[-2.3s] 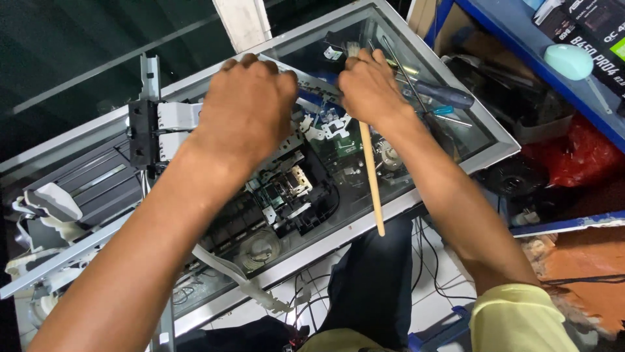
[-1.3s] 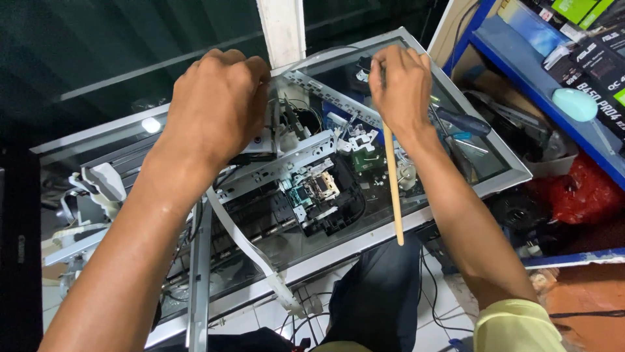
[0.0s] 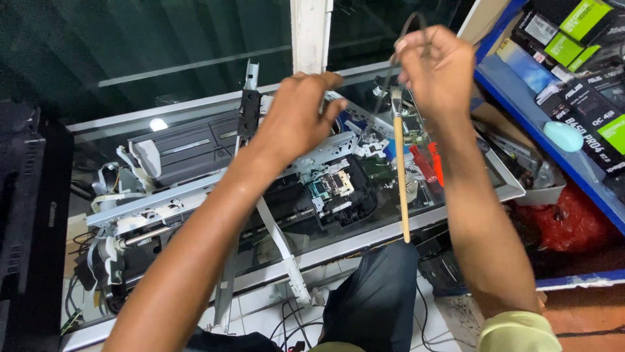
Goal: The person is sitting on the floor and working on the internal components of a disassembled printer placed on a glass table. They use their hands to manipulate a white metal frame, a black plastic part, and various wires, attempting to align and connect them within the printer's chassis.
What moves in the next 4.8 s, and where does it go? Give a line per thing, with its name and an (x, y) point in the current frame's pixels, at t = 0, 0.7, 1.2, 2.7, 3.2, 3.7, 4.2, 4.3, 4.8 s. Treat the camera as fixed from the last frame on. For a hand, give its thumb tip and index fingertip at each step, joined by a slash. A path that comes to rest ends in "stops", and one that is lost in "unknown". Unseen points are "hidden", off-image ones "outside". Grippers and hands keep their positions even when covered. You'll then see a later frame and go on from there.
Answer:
thin translucent encoder strip: (408, 25) (344, 103) (310, 121) (268, 157) (264, 164) (281, 181) (271, 192) (272, 194) (272, 215)
left hand: (345, 108)/(342, 85) (317, 109)/(315, 131) (261, 143)/(273, 139) (202, 174)/(201, 181) (209, 206)/(218, 182) (280, 191)/(273, 200) (244, 208)/(240, 219) (233, 215)/(231, 226) (257, 223)/(251, 225)
right hand: (400, 42)/(398, 48) (386, 60)/(385, 64) (355, 111)/(352, 113) (315, 148)/(311, 154) (309, 155)/(303, 155) (291, 181)/(284, 179) (299, 189)/(294, 186) (303, 189)/(297, 186) (283, 213)/(278, 212)

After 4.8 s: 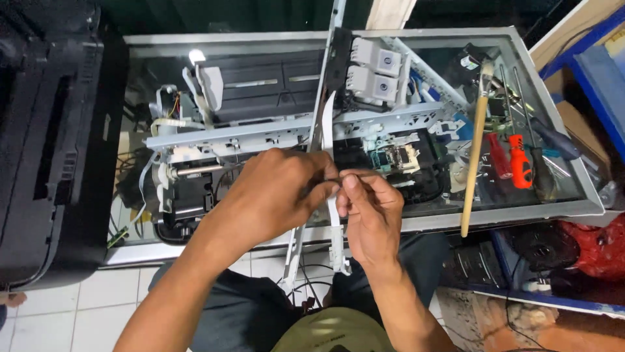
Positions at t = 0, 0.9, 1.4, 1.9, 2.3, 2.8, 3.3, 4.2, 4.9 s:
thin translucent encoder strip: (340, 180) (346, 168) (353, 164) (355, 163) (365, 160) (368, 172) (357, 165) (342, 157) (332, 154)
left hand: (330, 187)/(321, 187) (319, 185)/(320, 179) (311, 177)/(309, 186) (299, 177)/(298, 184) (286, 168)/(282, 181) (331, 180)/(337, 192) (301, 178)/(302, 184) (241, 174)/(258, 173) (230, 185)/(243, 180)
right hand: (348, 180)/(341, 177) (368, 166)/(362, 163) (385, 168)/(380, 167) (405, 167)/(399, 162) (460, 159)/(458, 162) (382, 189)/(398, 153) (410, 155)/(407, 163) (441, 142)/(431, 141) (427, 148)/(422, 142)

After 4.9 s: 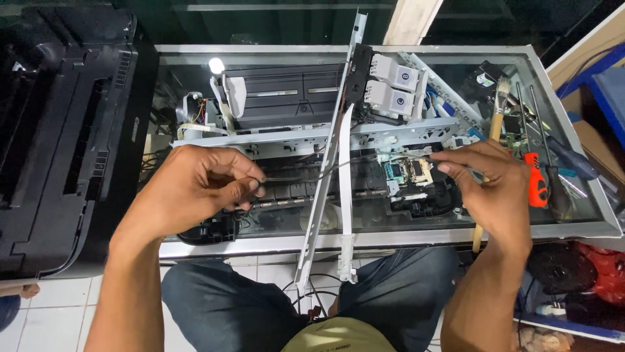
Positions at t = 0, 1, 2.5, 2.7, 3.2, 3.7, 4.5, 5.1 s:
printer cartridge carriage with metal rail and ribbon cable: (373, 82) (373, 82) (373, 82) (373, 82) (370, 80) (379, 80) (394, 104) (402, 103)
thin translucent encoder strip: (347, 163) (361, 173) (375, 164) (351, 148) (323, 164) (330, 131) (358, 164) (349, 221)
left hand: (249, 189)/(261, 185) (254, 205)/(256, 208) (375, 172)/(380, 159) (342, 147)/(349, 143) (311, 154)/(315, 160) (314, 150)/(310, 153) (333, 152)/(325, 156) (345, 150)/(341, 153)
right hand: (441, 161)/(436, 155) (483, 145)/(500, 156) (359, 167)/(355, 176) (356, 157)/(363, 138) (365, 123)/(379, 48) (372, 118)/(396, 53) (376, 147)/(413, 81) (384, 148)/(418, 81)

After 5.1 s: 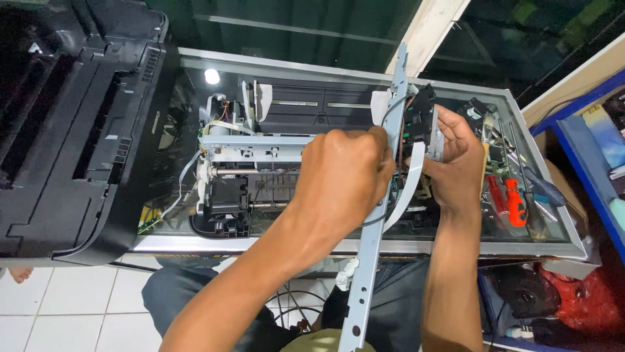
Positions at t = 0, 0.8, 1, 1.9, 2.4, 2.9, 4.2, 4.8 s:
printer cartridge carriage with metal rail and ribbon cable: (418, 121) (425, 117) (429, 112) (440, 108) (445, 106) (434, 106) (466, 111) (466, 117)
thin translucent encoder strip: (377, 217) (387, 198) (376, 192) (377, 165) hidden hidden hidden hidden
left hand: (377, 153)/(373, 157) (357, 145)/(356, 157) (337, 169)/(341, 179) (336, 184)/(332, 185) (359, 173)/(369, 173) (367, 161)/(379, 169) (404, 159)/(416, 161) (386, 166)/(406, 163)
right hand: (401, 158)/(432, 105) (408, 153)/(434, 104) (409, 146)/(438, 99) (414, 137)/(447, 99) (416, 136)/(457, 101) (410, 133)/(453, 101) (457, 134)/(455, 114) (413, 143)/(451, 117)

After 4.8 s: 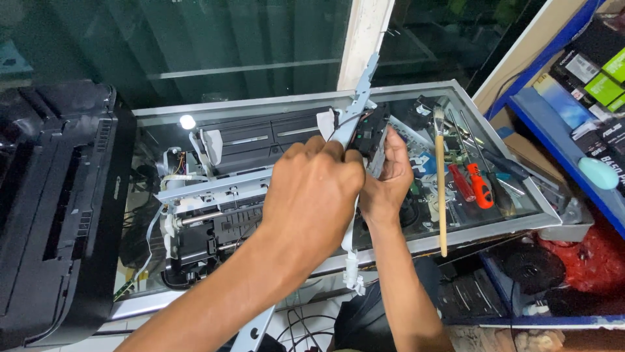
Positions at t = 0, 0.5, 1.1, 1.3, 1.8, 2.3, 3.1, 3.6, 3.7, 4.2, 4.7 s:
printer cartridge carriage with metal rail and ribbon cable: (371, 133) (367, 136) (370, 137) (370, 139) (368, 142) (368, 144) (367, 146) (367, 147) (367, 146) (366, 147) (374, 153)
thin translucent encoder strip: hidden hidden hidden hidden hidden hidden (290, 246) (285, 252) (284, 254) (282, 244) (76, 287)
left hand: (326, 187)/(341, 181) (322, 199)/(335, 184) (316, 201)/(336, 189) (317, 194)/(336, 187) (315, 192)/(339, 174) (318, 180)/(336, 152) (315, 203)/(319, 164) (261, 282)/(260, 275) (262, 286)/(243, 296) (269, 262)/(274, 260) (251, 240)/(253, 232)
right hand: (352, 158)/(385, 125) (348, 158)/(383, 126) (354, 158)/(388, 129) (352, 160)/(389, 130) (345, 172)/(381, 134) (345, 170)/(380, 135) (346, 176)/(383, 136) (345, 177)/(383, 136) (343, 176)/(382, 136) (340, 176)/(383, 137) (351, 174)/(398, 141)

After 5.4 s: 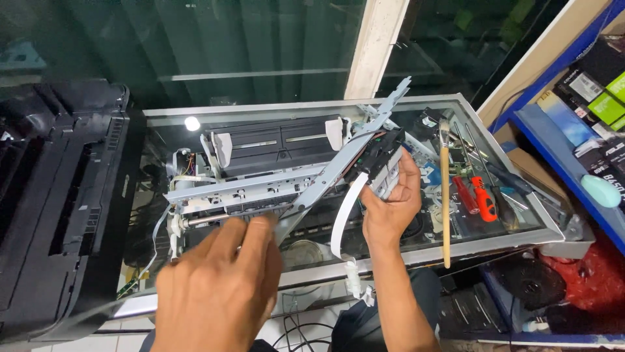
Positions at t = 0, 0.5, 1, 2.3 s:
thin translucent encoder strip: (103, 308) (152, 231) (169, 211) hidden
left hand: (260, 234)/(264, 234) (278, 230)/(298, 208) (291, 216)/(306, 216) (342, 171)/(340, 175)
right hand: (358, 180)/(402, 152) (354, 179)/(398, 152) (359, 183)/(403, 155) (341, 185)/(394, 163)

